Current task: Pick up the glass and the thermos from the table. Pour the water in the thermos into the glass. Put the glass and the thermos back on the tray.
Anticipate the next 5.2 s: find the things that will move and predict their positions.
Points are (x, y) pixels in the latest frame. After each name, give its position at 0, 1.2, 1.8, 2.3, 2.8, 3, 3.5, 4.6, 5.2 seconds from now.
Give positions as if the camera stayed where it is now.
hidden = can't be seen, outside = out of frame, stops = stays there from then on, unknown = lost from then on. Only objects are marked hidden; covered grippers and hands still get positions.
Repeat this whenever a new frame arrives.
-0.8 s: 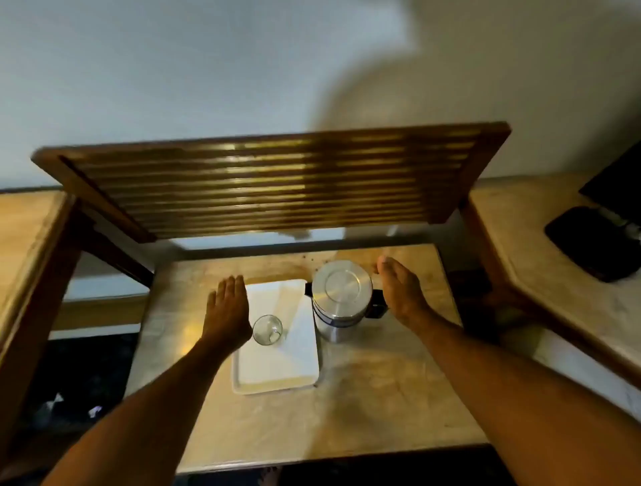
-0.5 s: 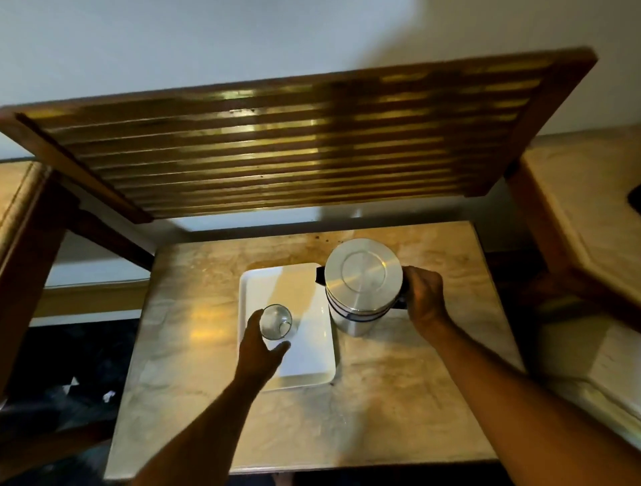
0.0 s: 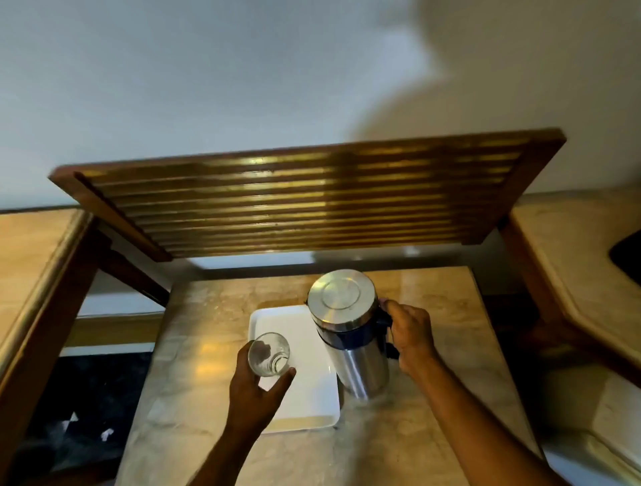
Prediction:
clear drinking glass: (271, 357) hidden hidden hidden hidden hidden hidden (269, 310) (293, 360)
steel thermos with blue handle: (352, 336) hidden hidden hidden hidden hidden hidden (369, 294) (375, 321)

